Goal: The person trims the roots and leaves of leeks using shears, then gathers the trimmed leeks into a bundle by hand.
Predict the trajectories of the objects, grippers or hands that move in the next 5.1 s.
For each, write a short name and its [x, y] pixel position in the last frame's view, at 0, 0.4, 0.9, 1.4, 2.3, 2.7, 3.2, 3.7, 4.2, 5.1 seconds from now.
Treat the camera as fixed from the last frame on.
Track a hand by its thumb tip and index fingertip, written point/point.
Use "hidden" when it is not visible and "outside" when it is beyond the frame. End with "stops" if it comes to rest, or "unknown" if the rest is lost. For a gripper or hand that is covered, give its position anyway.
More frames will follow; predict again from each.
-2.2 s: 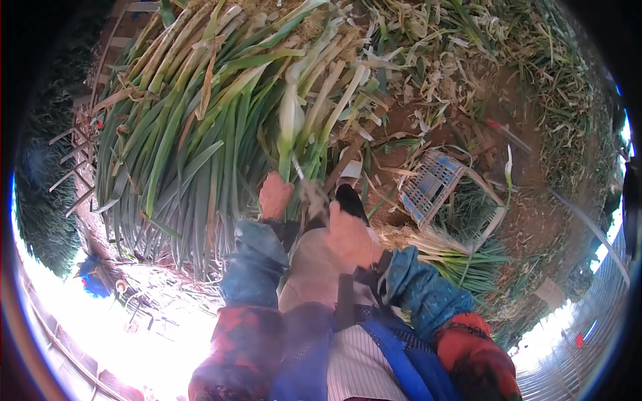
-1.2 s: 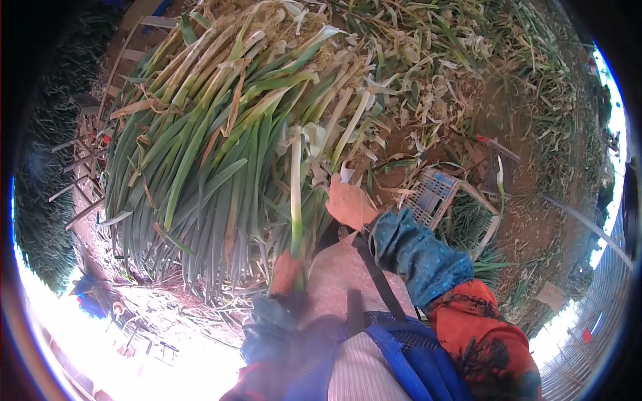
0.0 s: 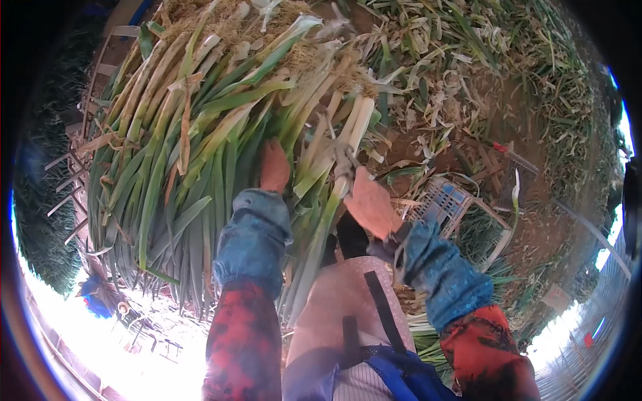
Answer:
metal trimming tool with thin tip: [343, 160] [327, 197] [327, 190] [307, 206] [316, 195] [328, 189] [331, 205] [324, 218] [323, 237] [337, 194]
leek: [284, 145] [290, 168] [306, 221] [300, 192] hidden hidden hidden hidden hidden hidden
leek: hidden hidden hidden hidden [288, 147] [291, 144] [289, 200] [297, 215] [299, 224] [302, 201]
left hand: [278, 153]/[278, 142] [292, 184]/[284, 180] [308, 252]/[298, 248] [294, 215]/[294, 207] [278, 166]/[274, 155] [289, 158]/[288, 155] [291, 224]/[282, 219] [300, 234]/[293, 226] [304, 246]/[296, 239] [203, 173]/[193, 168]
right hand: [347, 191]/[361, 180] [338, 238]/[349, 216] [340, 224]/[350, 206] [331, 235]/[337, 219] [331, 221]/[337, 208] [337, 225]/[346, 206] [345, 245]/[354, 223] [344, 251]/[350, 238] [345, 266]/[349, 252] [347, 233]/[358, 212]

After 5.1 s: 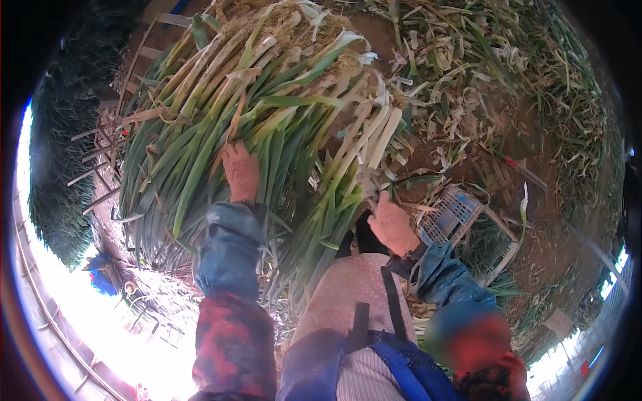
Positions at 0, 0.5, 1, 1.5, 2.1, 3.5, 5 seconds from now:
metal trimming tool with thin tip: [367, 183] [334, 233] [342, 200] [338, 169] [331, 189] [332, 220] [361, 192]
leek: [251, 138] [317, 184] [316, 192] [308, 199] [308, 215] [338, 185] hidden
leek: hidden hidden hidden hidden hidden [312, 168] [328, 198]
left hand: [252, 153]/[243, 147] [322, 204]/[308, 198] [325, 211]/[310, 204] [314, 213]/[309, 214] [312, 224]/[318, 230] [308, 185]/[301, 183] [274, 167]/[266, 160]
right hand: [373, 217]/[383, 200] [347, 272]/[358, 246] [353, 229]/[361, 216] [342, 195]/[349, 186] [347, 215]/[353, 205] [346, 255]/[356, 231] [368, 226]/[379, 210]

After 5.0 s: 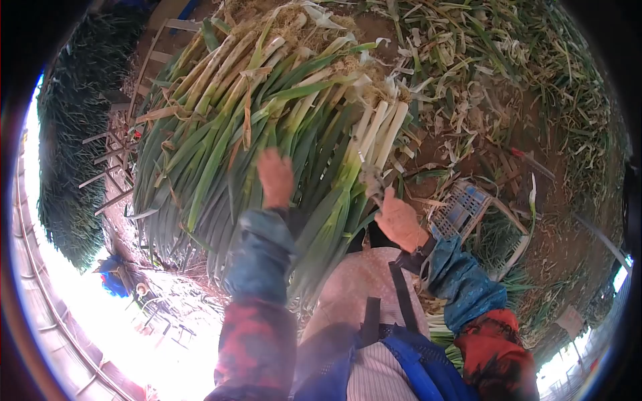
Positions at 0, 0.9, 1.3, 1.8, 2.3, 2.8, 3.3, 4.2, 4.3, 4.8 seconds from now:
metal trimming tool with thin tip: [371, 180] [321, 210] [324, 239] [315, 204] [308, 201] [316, 166] [377, 172] [346, 214] [345, 214] [337, 231]
leek: [271, 135] [301, 159] [303, 182] [295, 224] [294, 234] [302, 231] [359, 176] stops
left hand: [287, 160]/[279, 153] [305, 191]/[295, 190] [311, 213]/[302, 210] [304, 247]/[300, 244] [303, 255]/[302, 253] [312, 259]/[312, 254] [307, 163]/[299, 152] [323, 191]/[309, 183] [323, 192]/[308, 181] [316, 197]/[296, 182]
right hand: [378, 214]/[389, 198] [335, 243]/[341, 222] [346, 270]/[351, 249] [336, 231]/[340, 218] [327, 229]/[332, 214] [331, 193]/[336, 178] [386, 200]/[395, 187] [361, 252]/[369, 232] [360, 251]/[368, 232] [357, 263]/[365, 250]

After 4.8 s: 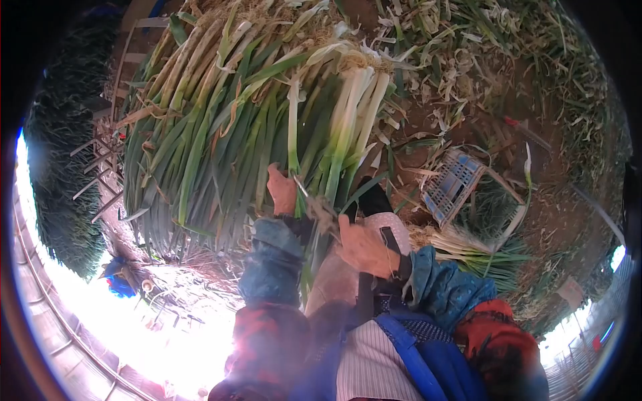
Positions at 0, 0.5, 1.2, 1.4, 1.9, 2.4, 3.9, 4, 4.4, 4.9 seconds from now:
metal trimming tool with thin tip: [319, 212] [316, 152] [311, 136] [321, 132] [353, 135] [369, 123] [326, 194] [322, 177] [314, 170] [301, 164]
leek: [293, 158] [294, 179] [300, 195] [305, 194] [342, 163] [348, 170] [343, 158] stops
leek: hidden hidden hidden hidden hidden hidden [302, 143] [299, 150] [297, 185] [300, 205]
left hand: [298, 177]/[277, 164] [299, 200]/[295, 188] [306, 217]/[305, 201] [312, 217]/[311, 199] [340, 189]/[338, 179] [345, 190]/[341, 180] [308, 159]/[294, 154] [305, 165]/[290, 160] [302, 206]/[297, 199] [306, 221]/[306, 219]
right hand: [341, 243]/[349, 229] [335, 179]/[340, 166] [329, 161]/[336, 146] [334, 164]/[343, 150] [374, 159]/[382, 146] [385, 155]/[389, 143] [343, 226]/[350, 206] [338, 214]/[346, 197] [334, 199]/[339, 188] [320, 189]/[325, 177]

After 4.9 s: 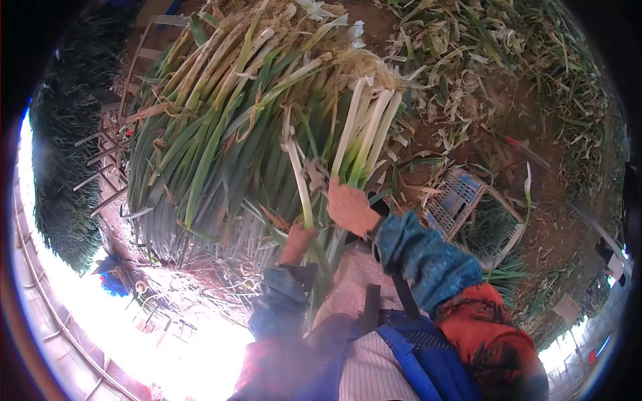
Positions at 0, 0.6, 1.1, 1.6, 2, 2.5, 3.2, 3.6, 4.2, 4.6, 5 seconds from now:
metal trimming tool with thin tip: [315, 174] [331, 199] [397, 137] [344, 120] [351, 158] [331, 203] [321, 229] [317, 226] [330, 180] [329, 173] [361, 186]
leek: [308, 216] [333, 181] [355, 190] [356, 171] [356, 171] [356, 171] [356, 171] [356, 171] [356, 171] [356, 171] hidden
leek: hidden hidden hidden hidden [320, 125] [303, 155] [292, 193] [290, 221] [301, 233] [303, 235] [324, 181]
left hand: [314, 232]/[315, 230] [334, 205]/[331, 198] [352, 211]/[346, 194] [310, 124]/[310, 112] [320, 149]/[310, 141] [307, 181]/[294, 166] [296, 217]/[286, 212] [294, 243]/[286, 239] [308, 255]/[298, 249] [308, 257]/[300, 253] [327, 206]/[319, 202]
right hand: [333, 200]/[338, 188] [361, 226]/[364, 208] [398, 168]/[408, 158] [349, 152]/[359, 140] [357, 197]/[369, 179] [345, 240]/[353, 221] [345, 258]/[348, 247] [340, 252]/[345, 244] [342, 209]/[348, 202] [339, 201]/[345, 194] [367, 231]/[382, 207]

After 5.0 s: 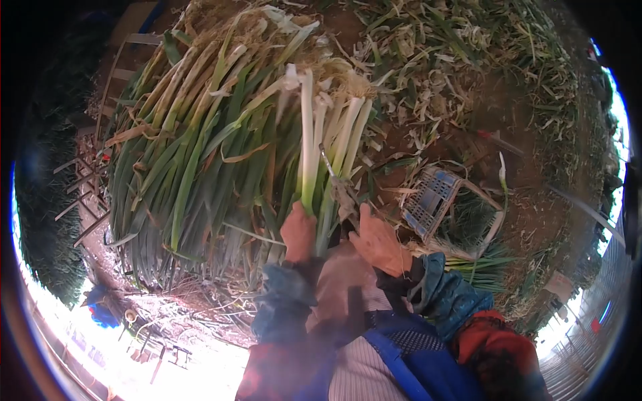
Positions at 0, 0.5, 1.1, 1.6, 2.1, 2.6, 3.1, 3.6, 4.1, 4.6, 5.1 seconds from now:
metal trimming tool with thin tip: [341, 193] [347, 170] [330, 185] [309, 224] [291, 177] [286, 157] [294, 174] [346, 183] [348, 166] [321, 197] [303, 221]
leek: [307, 192] [325, 214] [315, 190] [315, 190] [315, 190] hidden hidden hidden hidden hidden hidden
leek: hidden hidden [223, 147] [277, 194] [281, 215] [285, 221] [294, 227] [323, 211] [309, 201] stops
leek: hidden hidden hidden hidden hidden hidden hidden hidden [196, 123] [227, 160] [276, 191]
left hand: [309, 217]/[301, 213] [319, 234]/[315, 232] [222, 169]/[218, 167] [288, 213]/[276, 211] [290, 231]/[279, 229] [294, 238]/[283, 236] [300, 248]/[291, 245] [325, 237]/[320, 234] [215, 168]/[213, 161] [232, 174]/[222, 169] [288, 205]/[276, 206]
right hand: [352, 236]/[363, 211] [357, 196]/[366, 182] [344, 225]/[353, 199] [336, 257]/[339, 236] [310, 206]/[314, 185] [305, 181]/[309, 164] [316, 204]/[321, 189] [357, 215]/[367, 196] [359, 197]/[366, 183] [337, 236]/[343, 206] [331, 252]/[334, 235]

